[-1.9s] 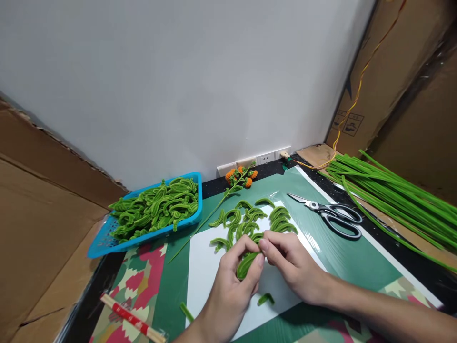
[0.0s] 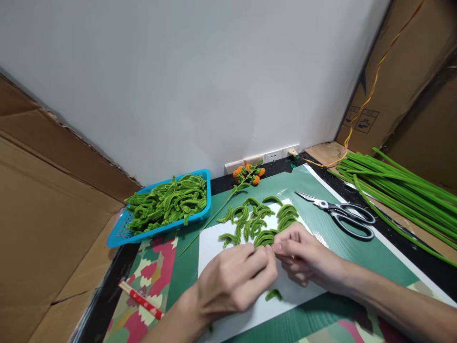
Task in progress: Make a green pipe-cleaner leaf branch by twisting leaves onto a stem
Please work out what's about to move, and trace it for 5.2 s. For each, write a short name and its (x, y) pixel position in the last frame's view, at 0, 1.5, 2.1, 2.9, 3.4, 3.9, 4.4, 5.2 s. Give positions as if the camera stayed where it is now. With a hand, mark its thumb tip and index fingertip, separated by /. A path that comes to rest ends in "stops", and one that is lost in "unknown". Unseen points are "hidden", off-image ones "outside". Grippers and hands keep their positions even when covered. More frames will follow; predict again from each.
long green pipe-cleaner leaf: (270, 247) (255, 252) (253, 253) (270, 244) (270, 245) (268, 257) (274, 254) (268, 257)
left hand: (268, 265)/(281, 269) (271, 252)/(266, 260) (273, 250)/(268, 262) (275, 247)/(277, 268) (275, 247)/(289, 259) (278, 257)/(288, 291) (277, 257)/(287, 293) (273, 256)/(275, 298)
right hand: (269, 245)/(293, 261) (269, 246)/(282, 265) (273, 248)/(278, 263) (275, 232)/(281, 249) (269, 239)/(269, 252) (272, 247)/(261, 243) (275, 244)/(268, 238) (280, 253)/(258, 238)

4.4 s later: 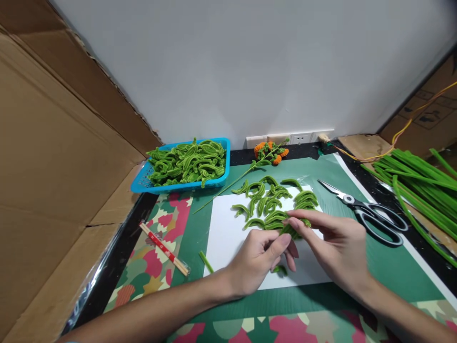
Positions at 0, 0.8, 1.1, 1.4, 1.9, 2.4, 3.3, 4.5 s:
long green pipe-cleaner leaf: (288, 230) (282, 231) (283, 231) (283, 233) (288, 228) (286, 231) (297, 236) (285, 223)
left hand: (292, 233)/(292, 267) (287, 232)/(280, 268) (291, 233)/(278, 264) (290, 239)/(284, 271) (291, 237)/(288, 267) (293, 241)/(290, 269) (303, 249)/(297, 262) (288, 232)/(279, 253)
right hand: (292, 221)/(286, 214) (295, 230)/(279, 211) (294, 227)/(278, 209) (287, 233)/(278, 225) (291, 228)/(281, 217) (295, 227)/(277, 213) (303, 239)/(292, 212) (297, 264)/(285, 219)

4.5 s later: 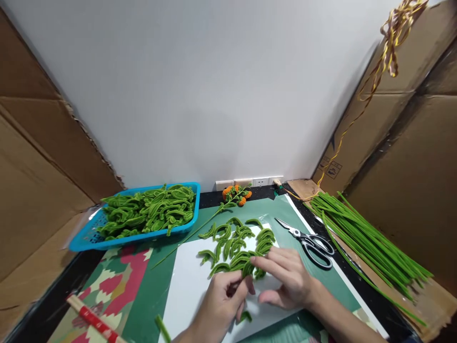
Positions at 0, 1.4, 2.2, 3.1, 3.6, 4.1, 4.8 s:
long green pipe-cleaner leaf: (251, 268) (260, 275) (258, 276) (248, 291) (248, 316) (248, 325) (226, 287)
short green pipe-cleaner piece: (163, 330) (163, 330) (163, 330) (163, 330) (163, 330) (163, 330) (168, 339)
small bent green pipe-cleaner leaf: (245, 315) (245, 315) (245, 315) (245, 315) (245, 315) (254, 326) hidden
left hand: (254, 276)/(249, 304) (253, 287)/(248, 286) (252, 280)/(252, 299) (245, 300)/(239, 318) (245, 329)/(244, 324) (247, 329)/(247, 326) (222, 291)/(221, 288)
right hand: (259, 306)/(250, 263) (259, 270)/(265, 281) (261, 275)/(260, 285) (267, 291)/(255, 295) (262, 319)/(256, 313) (265, 323)/(258, 328) (271, 316)/(269, 328)

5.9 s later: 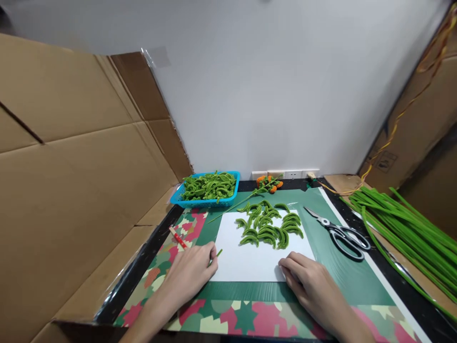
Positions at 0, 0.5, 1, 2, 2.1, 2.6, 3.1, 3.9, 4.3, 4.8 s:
short green pipe-cleaner piece: (217, 254) (281, 261) (288, 276) (301, 262) (302, 263) (302, 265) (295, 267) (296, 275) stops
left hand: (211, 257)/(211, 263) (278, 264)/(273, 264) (289, 262)/(286, 260) (293, 261)/(290, 255) (291, 256)/(289, 248) (290, 256)/(290, 246) (293, 262)/(291, 256) (294, 265)/(292, 268) (297, 270)/(296, 272) (298, 273)/(294, 276)
right hand: (285, 268)/(280, 275) (269, 278)/(267, 245) unknown

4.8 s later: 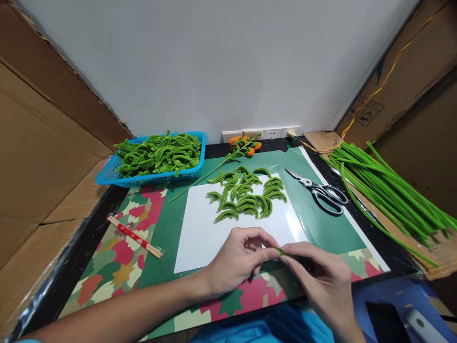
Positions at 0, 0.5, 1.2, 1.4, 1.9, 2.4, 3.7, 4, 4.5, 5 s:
short green pipe-cleaner piece: (280, 252) (280, 254) (279, 255) (278, 258) (281, 251) (275, 244) (278, 257) (276, 247) (277, 256) (270, 244)
left hand: (286, 253)/(278, 252) (283, 250)/(276, 257) (285, 257)/(274, 256) (284, 259)/(275, 265) (280, 250)/(277, 253) (277, 244)/(273, 245) (263, 258)/(277, 263) (271, 244)/(271, 246) (261, 251)/(274, 260) (267, 241)/(268, 246)
right hand: (285, 258)/(283, 257) (287, 259)/(284, 262) (290, 264)/(283, 262) (288, 263)/(281, 262) (284, 256)/(281, 258) (277, 249)/(274, 253) (274, 251)/(275, 274) (282, 256)/(274, 249) (277, 247)/(278, 271) (279, 255)/(270, 251)

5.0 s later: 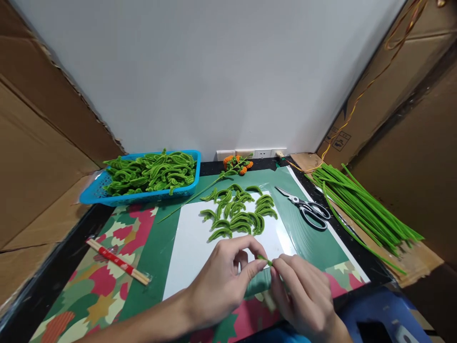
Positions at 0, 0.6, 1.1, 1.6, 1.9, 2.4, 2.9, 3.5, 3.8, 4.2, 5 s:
short green pipe-cleaner piece: (266, 261) (266, 262) (271, 275) (269, 259) (267, 255) (265, 259) (264, 253) (261, 253) (274, 238) stops
long green pipe cleaner: (352, 235) (352, 235) (352, 235) (352, 235) (352, 235) (352, 235) (352, 235) (352, 235) (352, 235) (334, 212) (326, 218)
left hand: (264, 258)/(265, 264) (262, 259)/(265, 264) (251, 273)/(271, 277) (264, 262)/(266, 266) (263, 262)/(265, 270) (261, 262)/(262, 270) (259, 259)/(260, 265) (258, 257)/(261, 260) (256, 257)/(264, 254) (257, 258)/(261, 263) (261, 262)/(267, 264)
right hand: (276, 271)/(267, 268) (276, 272)/(266, 270) (273, 265)/(275, 292) (273, 264)/(269, 269) (270, 261)/(267, 262) (268, 263)/(264, 268) (269, 261)/(264, 265) (269, 257)/(261, 258) (279, 240)/(275, 243) (317, 220)/(316, 219) (329, 217)/(324, 211)

